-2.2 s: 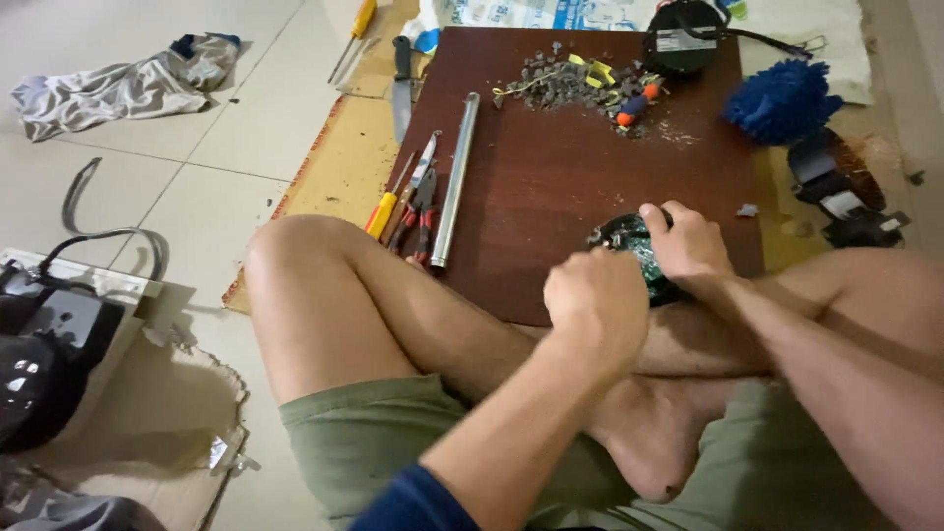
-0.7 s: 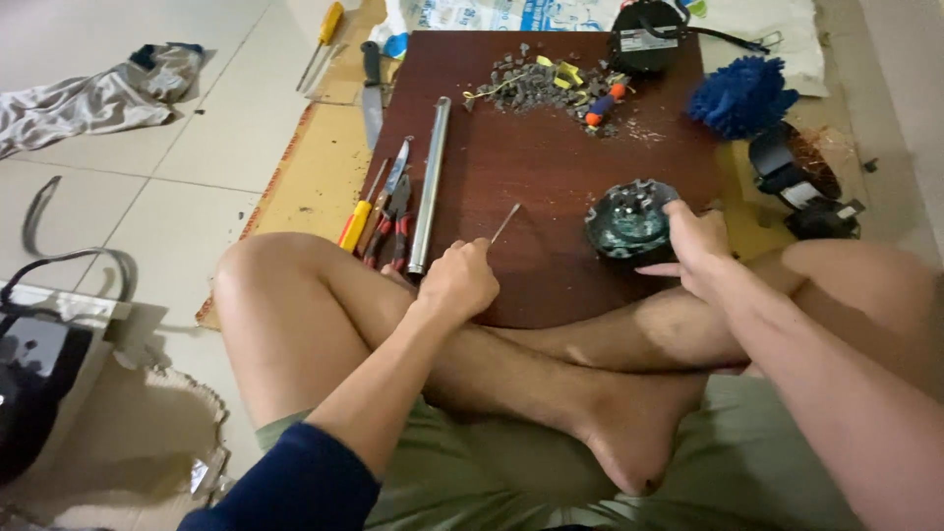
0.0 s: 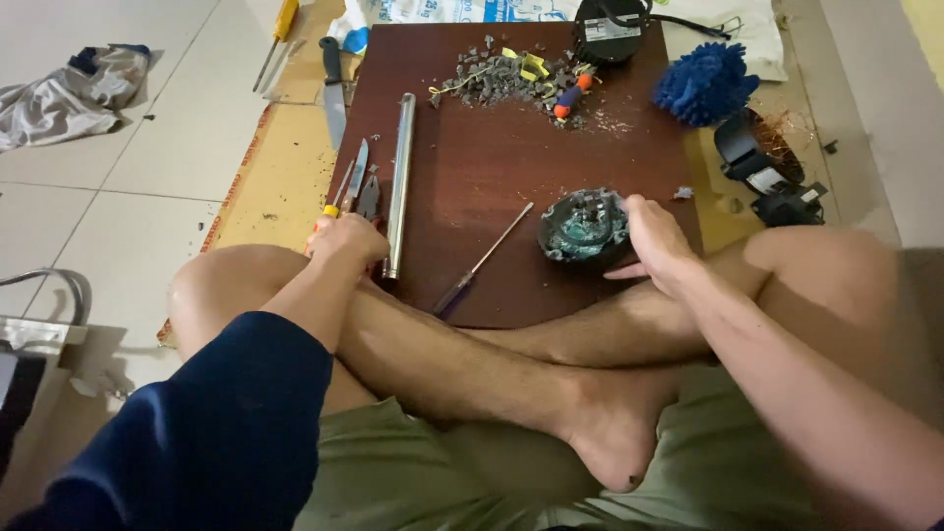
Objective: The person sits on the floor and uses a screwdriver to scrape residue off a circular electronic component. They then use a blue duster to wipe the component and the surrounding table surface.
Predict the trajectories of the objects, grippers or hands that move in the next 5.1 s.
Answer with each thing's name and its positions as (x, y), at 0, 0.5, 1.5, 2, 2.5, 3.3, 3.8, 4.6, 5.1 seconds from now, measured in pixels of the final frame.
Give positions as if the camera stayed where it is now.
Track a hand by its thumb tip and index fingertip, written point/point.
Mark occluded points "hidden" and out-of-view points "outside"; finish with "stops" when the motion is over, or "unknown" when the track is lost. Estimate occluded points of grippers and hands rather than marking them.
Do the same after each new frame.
round black housing with green circuit board: (586, 229) (588, 227) (570, 250) (573, 253) (575, 254) (571, 245) (587, 228) (587, 228) (581, 234)
red and black pliers: (367, 207) (375, 214) (492, 250) (532, 282) (550, 283) (563, 306) (545, 321) (541, 320) (462, 259)
left hand: (371, 237)/(345, 233) (368, 232)/(345, 227) (466, 280)/(465, 262) (511, 294)/(501, 277) (554, 292)/(541, 292) (572, 279)/(591, 292) (562, 310)/(564, 324) (559, 317)/(563, 327) (494, 264)/(479, 268)
right hand: (620, 201)/(631, 215) (623, 197)/(634, 213) (607, 222)/(608, 217) (603, 230)/(614, 217) (595, 193)/(615, 210) (612, 204)/(603, 220) (621, 220)/(627, 223) (778, 133)/(770, 135) (580, 233)/(617, 208)

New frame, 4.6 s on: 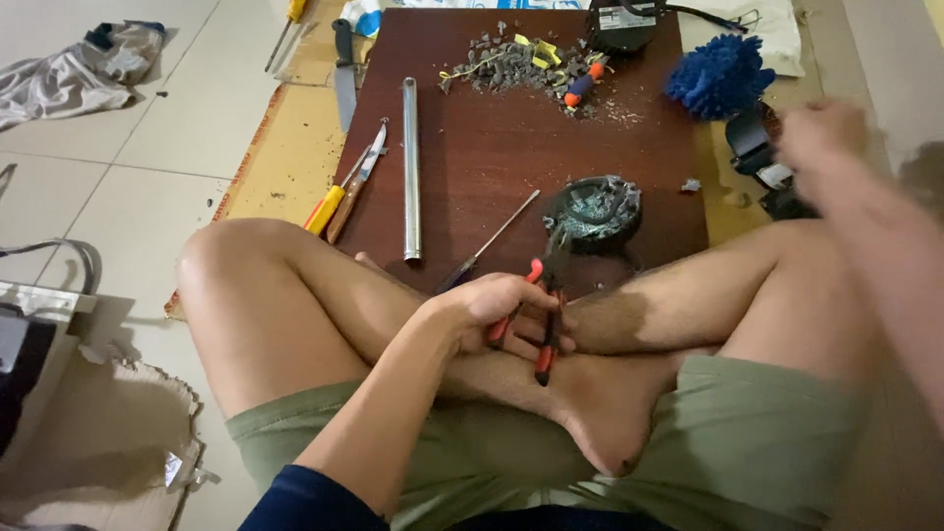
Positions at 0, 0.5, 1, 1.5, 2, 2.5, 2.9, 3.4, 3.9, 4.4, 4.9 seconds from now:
round black housing with green circuit board: (594, 212) (585, 218) (586, 226) (570, 235) (580, 221) (569, 225) (568, 225) (550, 211) (538, 207) (601, 117) (584, 229)
dark-handled screwdriver: (490, 242) (490, 242) (490, 242) (480, 225) (464, 255) (472, 249) (473, 250) (482, 217) (491, 182) (502, 144) (435, 258)
red and black pliers: (540, 295) (466, 238) (456, 205) (449, 221) stops
left hand: (559, 300)/(563, 310) (498, 247)/(482, 252) (481, 241)/(453, 214) (479, 246)/(477, 244) (480, 272)/(499, 255) (484, 264)/(497, 257) (474, 264)/(491, 261) (477, 238)/(470, 244) (490, 207)/(484, 215) (509, 190)/(518, 167) (482, 260)/(497, 251)
right hand: (790, 124)/(782, 126) (584, 217)/(623, 194) (607, 220)/(618, 191) (592, 215)/(609, 200) (603, 187)/(629, 191) (585, 194)/(599, 187) (591, 194)/(604, 186) (566, 180)/(582, 172) (546, 179)/(562, 182) (632, 96)/(664, 95) (608, 198)/(631, 198)

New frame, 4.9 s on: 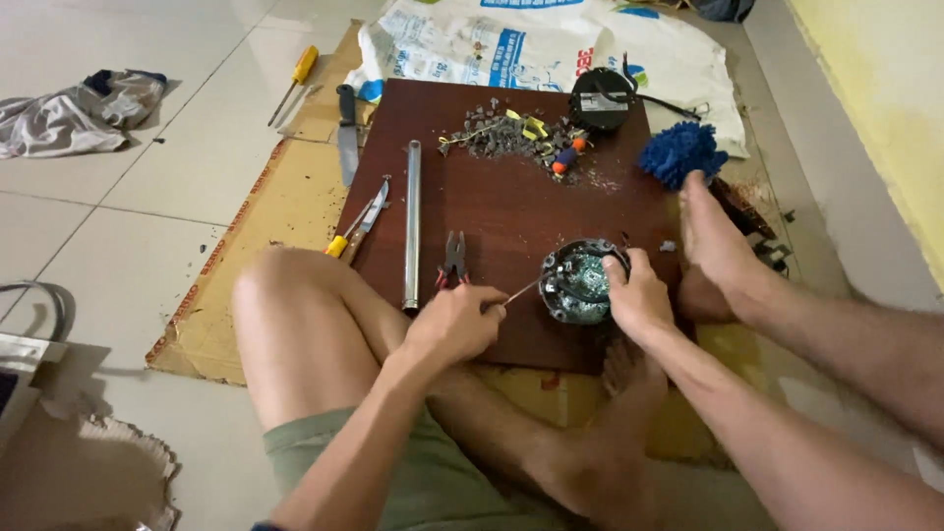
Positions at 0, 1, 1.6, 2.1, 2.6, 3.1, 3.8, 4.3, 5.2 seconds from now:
round black housing with green circuit board: (583, 282) (570, 289) (582, 294) (584, 291) (578, 290) (570, 292) (592, 301) (604, 300) (595, 311)
dark-handled screwdriver: (507, 301) (512, 318) (525, 334) (519, 329) (513, 324) (507, 331) (527, 336) (548, 328) (524, 354)
left hand: (498, 309)/(508, 301) (495, 341)/(504, 343) (513, 364)/(520, 346) (533, 311)/(536, 315) (500, 344)/(511, 329) (499, 353)/(506, 336) (520, 362)/(528, 342) (541, 358)/(543, 343) (514, 379)/(526, 357)
right hand: (605, 255)/(622, 255) (586, 246)/(588, 254) (601, 254)/(601, 260) (590, 252)/(591, 253) (584, 249)/(587, 252) (579, 251)/(582, 255) (623, 261)/(620, 271) (641, 290)/(645, 288) (627, 322)/(632, 285)

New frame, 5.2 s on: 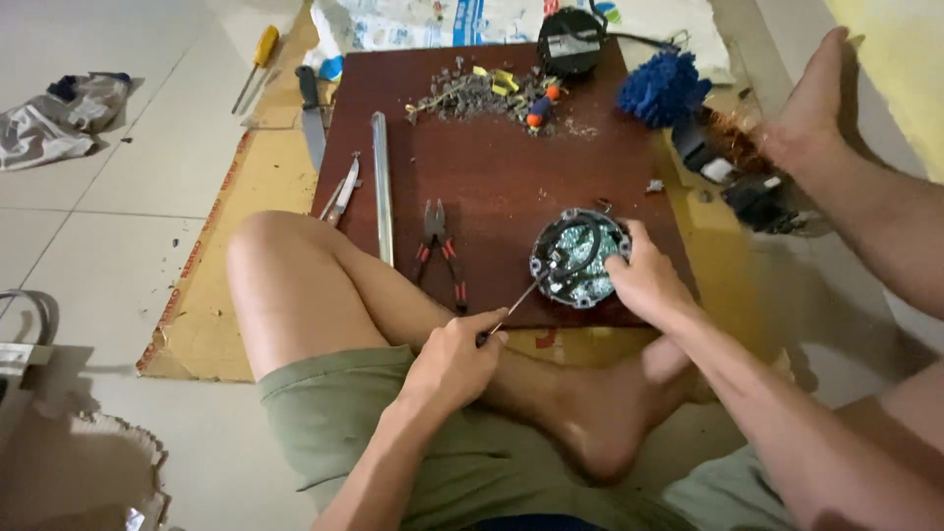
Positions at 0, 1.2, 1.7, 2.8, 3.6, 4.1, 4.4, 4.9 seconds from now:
round black housing with green circuit board: (578, 260) (591, 277) (592, 274) (593, 279) (598, 280) (603, 270) (602, 269) (608, 257)
dark-handled screwdriver: (507, 313) (515, 326) (508, 321) (512, 319) (530, 317) (540, 315) (552, 294) (560, 281)
left hand: (497, 338)/(510, 316) (498, 341)/(516, 321) (503, 332)/(519, 314) (502, 329)/(512, 316) (551, 312)/(538, 310) (535, 336)/(540, 316) (533, 330)/(548, 309) (552, 316)/(554, 294)
right hand: (611, 266)/(615, 228) (606, 214)/(612, 228) (599, 220)/(599, 229) (603, 220)/(613, 224) (595, 219)/(603, 231) (616, 217)/(617, 221) (607, 215)/(614, 222) (624, 207)/(628, 225)

